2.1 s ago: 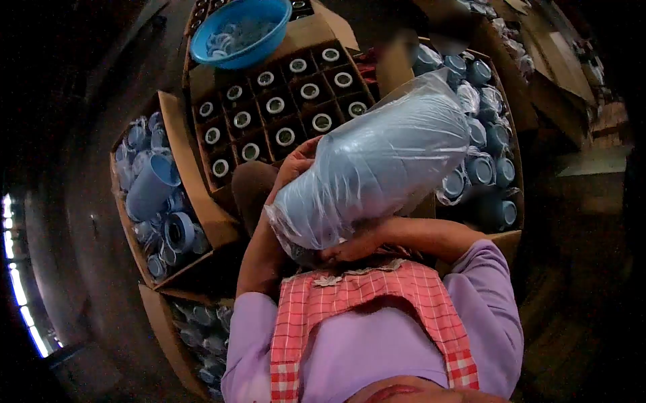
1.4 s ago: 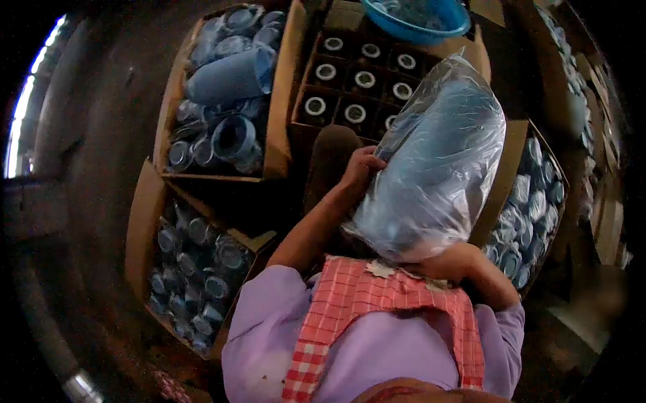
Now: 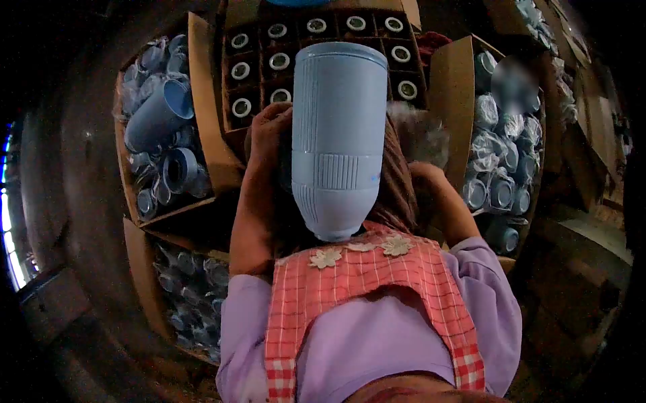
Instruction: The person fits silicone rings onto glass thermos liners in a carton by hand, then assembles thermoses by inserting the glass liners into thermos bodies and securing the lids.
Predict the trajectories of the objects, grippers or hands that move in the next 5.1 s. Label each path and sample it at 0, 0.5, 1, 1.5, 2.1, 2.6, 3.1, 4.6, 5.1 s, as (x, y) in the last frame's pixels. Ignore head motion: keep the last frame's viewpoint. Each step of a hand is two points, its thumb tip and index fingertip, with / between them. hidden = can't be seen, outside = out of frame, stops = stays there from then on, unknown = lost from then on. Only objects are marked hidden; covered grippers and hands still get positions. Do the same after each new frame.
light blue thermos body: (339, 141) (359, 158) (351, 132) (329, 98) (281, 69) (236, 92) (255, 84) (239, 119) (237, 129)
light blue ring-shaped base cap: (341, 49) (406, 85) (422, 93) (411, 61) (341, 33) (346, 49) (335, 54) stops
silvered glass thermos liner: (407, 90) (407, 90) (407, 90) (407, 90) (407, 90) (407, 90) (404, 90) (406, 80) (457, 126)
left hand: (294, 109)/(298, 106) (319, 106)/(320, 103) (332, 217)/(270, 139) (253, 146)/(226, 111) (206, 110)/(197, 94) (181, 119)/(190, 117) (180, 120)/(192, 109) (177, 141)/(193, 121) (166, 140)/(184, 121)
right hand: (416, 116)/(416, 115) (403, 82)/(397, 84) (419, 68)/(411, 72) (432, 49)/(406, 52) (338, 42)/(341, 43) (349, 72)/(346, 61) (406, 99)/(408, 81) (410, 87)/(418, 64) (484, 87)/(445, 17)

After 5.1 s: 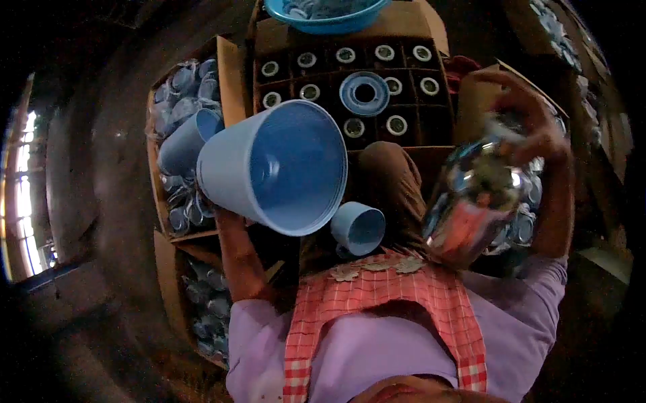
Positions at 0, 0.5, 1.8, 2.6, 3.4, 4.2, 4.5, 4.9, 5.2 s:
light blue thermos body: (271, 167) (271, 167) (383, 192) (459, 229) (459, 212) (448, 179) (443, 212) (380, 213) (360, 210)
silvered glass thermos liner: (476, 196) (391, 230) hidden (444, 255) (453, 202) hidden hidden hidden hidden
left hand: (202, 176)/(219, 157) (189, 169)/(208, 152) (357, 246)/(305, 146) (458, 301)/(463, 209) (470, 243)/(464, 165) (369, 227)/(362, 180) (369, 234)/(367, 192) (317, 193)/(317, 146) (341, 195)/(314, 158)
right hand: (507, 159)/(475, 75) (357, 201)/(341, 145) unknown

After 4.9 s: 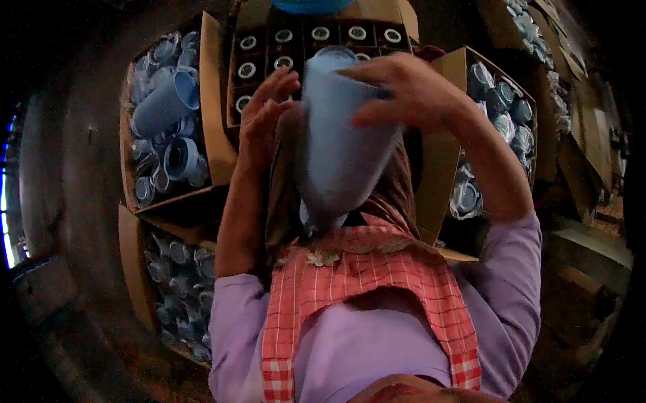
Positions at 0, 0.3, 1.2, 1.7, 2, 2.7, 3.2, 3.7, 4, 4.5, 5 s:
light blue thermos body: (345, 141) (326, 149) (329, 126) (323, 127) (323, 127) (323, 127) (323, 127) (328, 121) (332, 120) (330, 106) (337, 100)
light blue ring-shaped base cap: (335, 53) (335, 53) (330, 53) (316, 26) (275, 30) (284, 9) outside (328, 49) (334, 53) (331, 47) (334, 48)
left hand: (285, 108)/(287, 74) (307, 116)/(284, 87) (300, 100)/(287, 85) (266, 28)/(267, 14) (251, 28)/(253, 22) outside (306, 24)/outside (332, 70)/(330, 44) (338, 70)/(333, 53) (309, 60)/(311, 52) (334, 69)/(335, 57)
right hand: (360, 117)/(345, 73) (325, 116)/(305, 92) (332, 71)/(328, 57) (348, 29)/(331, 25) (348, 21)/(332, 15) (305, 21)/outside outside/(309, 12) (344, 36)/(337, 44) (349, 42)/(343, 50) (377, 32)/(353, 27) (376, 30)/(351, 22)

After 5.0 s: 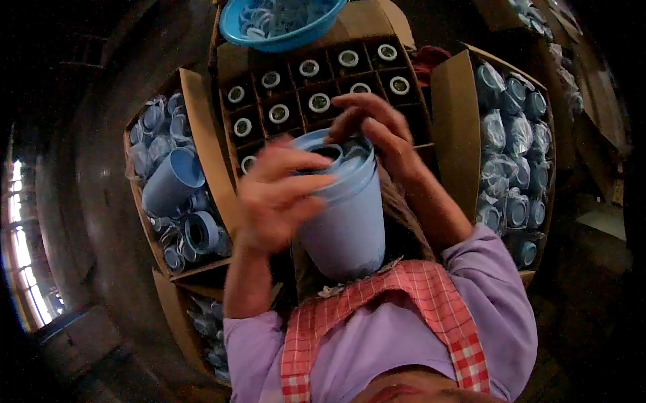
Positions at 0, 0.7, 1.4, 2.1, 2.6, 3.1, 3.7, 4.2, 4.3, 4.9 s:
light blue thermos body: (341, 217) (331, 217) (341, 217) (328, 223) (328, 223) (328, 234) (352, 255) (354, 277) (361, 268) (393, 262)
light blue ring-shaped base cap: (325, 159) (317, 163) (331, 158) (318, 168) (318, 168) (321, 176) (367, 226) (378, 262) (391, 250) (400, 231)
left hand: (330, 193)/(328, 173) (272, 152)/(258, 107) (312, 153)/(265, 84) (279, 135)/(270, 80) (257, 178)/(260, 92) (271, 169)/(280, 85) (361, 185)/(378, 168) (376, 206)/(383, 198) (374, 197)/(379, 190) (323, 229)/(326, 210)
right hand: (371, 119)/(338, 101) (380, 119)/(342, 87) (374, 131)/(324, 101) (395, 122)/(333, 107) (394, 101)/(335, 105) (379, 119)/(327, 117) (384, 222)/(362, 208) (403, 271)/(366, 271) (408, 259)/(380, 250) (397, 203)/(393, 185)

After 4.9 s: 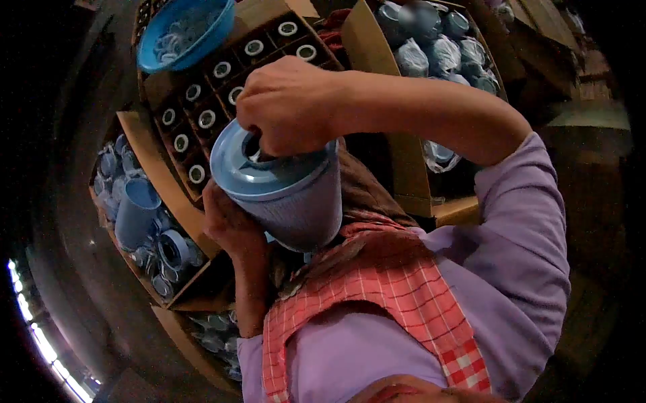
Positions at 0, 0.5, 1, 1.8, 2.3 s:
light blue thermos body: (291, 193) (263, 175) (247, 172) stops
clear plastic bag: hidden hidden (330, 85) (240, 96) (220, 77)
light blue ring-shaped base cap: (268, 153) (219, 143) (208, 131) stops
left hand: (221, 186)/(223, 170) (204, 186)/(198, 174) (223, 95)/(228, 83) (206, 88)/(211, 89) (243, 93)/(242, 83)
right hand: (269, 134)/(264, 121) (357, 156)/(351, 144) (327, 46)/(317, 50) (268, 51)/(265, 43) (225, 63)/(227, 43)

